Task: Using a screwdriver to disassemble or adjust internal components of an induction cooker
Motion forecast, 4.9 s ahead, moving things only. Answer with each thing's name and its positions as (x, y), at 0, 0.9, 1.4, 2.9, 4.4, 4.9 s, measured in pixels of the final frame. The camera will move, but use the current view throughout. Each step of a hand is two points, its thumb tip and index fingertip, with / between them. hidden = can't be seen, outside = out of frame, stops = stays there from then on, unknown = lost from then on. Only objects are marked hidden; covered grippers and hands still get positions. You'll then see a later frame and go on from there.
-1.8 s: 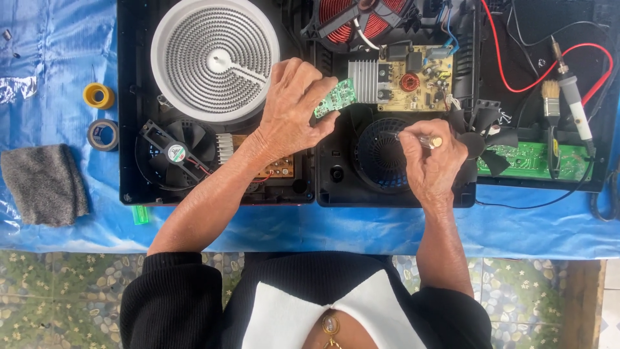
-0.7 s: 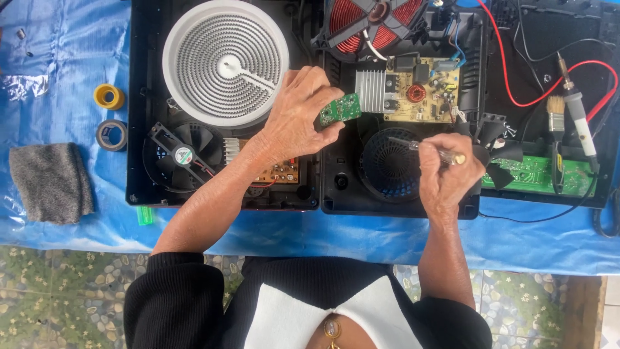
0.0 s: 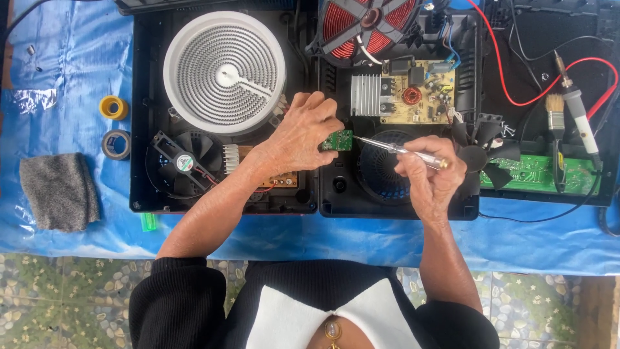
clear-handled tester screwdriver: (401, 151) (393, 148) (388, 148) (384, 149) stops
right hand: (406, 150)/(409, 146) (397, 148)/(404, 145) (392, 148)/(396, 144) (388, 150)/(393, 145) (391, 147)/(386, 142) (393, 148)/(388, 144)

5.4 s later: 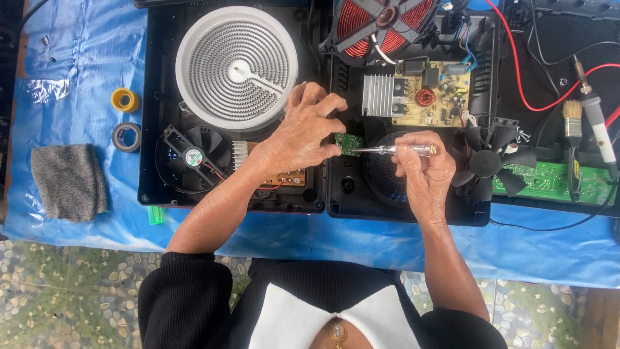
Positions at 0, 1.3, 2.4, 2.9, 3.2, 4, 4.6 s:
right hand: (402, 144)/(398, 143) (396, 150)/(406, 148) (404, 144)/(417, 144) (397, 150)/(405, 145) (398, 141)/(410, 137) (396, 136)/(415, 130) (397, 138)/(415, 133)

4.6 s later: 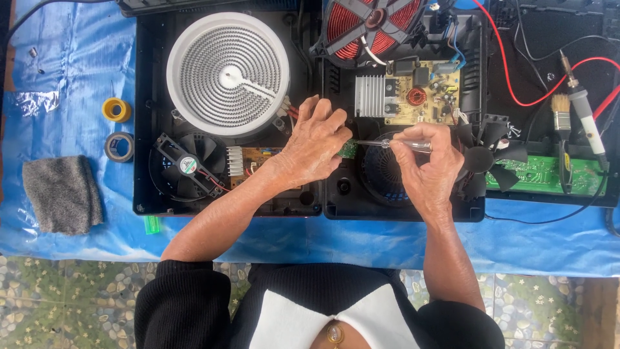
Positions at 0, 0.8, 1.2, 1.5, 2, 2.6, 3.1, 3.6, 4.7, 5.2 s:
clear-handled tester screwdriver: (391, 144) (393, 150) (393, 150) (385, 242) (394, 159) (388, 150) (392, 147) (392, 147) (392, 151) (391, 152)
right hand: (390, 138)/(408, 133) (390, 139)/(409, 133) (393, 141)/(409, 134) (439, 230)/(429, 200) (393, 161)/(415, 141) (386, 149)/(401, 135) (390, 144)/(408, 134) (391, 142)/(410, 135) stops

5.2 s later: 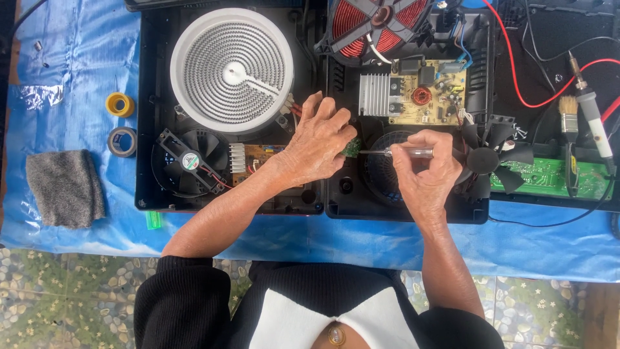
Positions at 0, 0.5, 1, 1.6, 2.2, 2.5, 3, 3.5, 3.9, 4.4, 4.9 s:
clear-handled tester screwdriver: (395, 152) (384, 159) (397, 155) (423, 153) (426, 152) (423, 151) (421, 148) (414, 145) (407, 144) (404, 147) (399, 147)
left hand: (339, 154)/(345, 138) (339, 155)/(347, 140) (341, 157)/(345, 139) (352, 157)/(343, 141) (352, 137)/(351, 133) (352, 132)/(352, 132) (365, 169)/(344, 140) (344, 155)/(345, 141) (340, 150)/(352, 132) stops
right hand: (395, 144)/(415, 140) (375, 153)/(396, 145) (390, 148)/(412, 144) (429, 139)/(453, 136) (436, 139)/(459, 135) (429, 139)/(453, 133) (427, 137)/(451, 133) (417, 139)/(442, 132) (408, 142)/(435, 130) (407, 144)/(430, 132) (402, 146)/(422, 134)

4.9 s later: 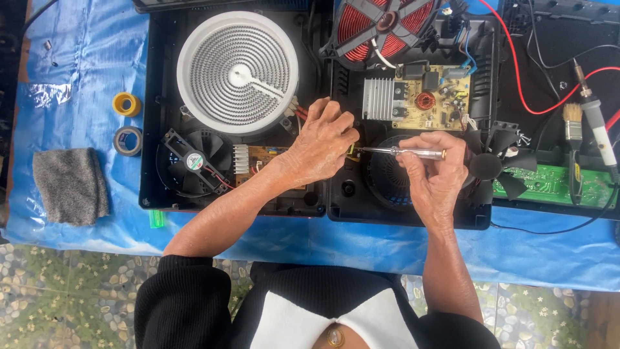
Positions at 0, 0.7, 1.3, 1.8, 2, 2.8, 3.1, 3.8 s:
left hand: (343, 149)/(347, 140) (344, 153)/(348, 141) (351, 239)/(354, 209) (315, 153)/(321, 144) (351, 150)/(356, 142) (278, 223)/(286, 232) unknown
right hand: (404, 150)/(424, 139) (401, 150)/(422, 142) (398, 149)/(420, 145) (403, 153)/(420, 146) (401, 149)/(421, 144) (399, 146)/(415, 139) (396, 145)/(413, 136) (390, 147)/(414, 140)

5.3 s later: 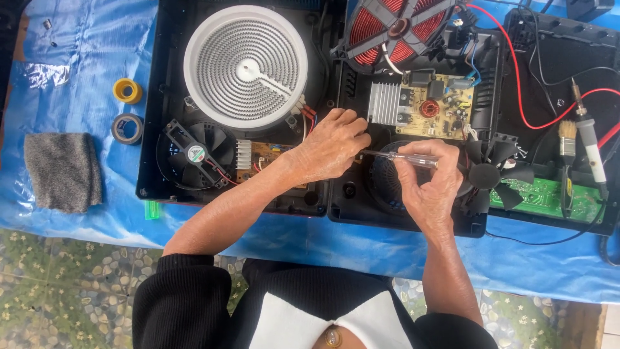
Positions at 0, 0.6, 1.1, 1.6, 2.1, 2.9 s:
clear-handled tester screwdriver: (398, 157) (396, 159) (402, 152) (430, 161) (437, 185) (423, 182)
left hand: (349, 154)/(357, 146) (351, 158)/(355, 145) (353, 159)/(357, 144) (353, 159)/(356, 145) (354, 157)/(354, 145) (365, 154)/(361, 142)
right hand: (396, 153)/(417, 147) (387, 154)/(406, 148) (403, 147)/(420, 142) (438, 157)/(448, 156) (441, 193)/(453, 196) (432, 208)/(438, 199)

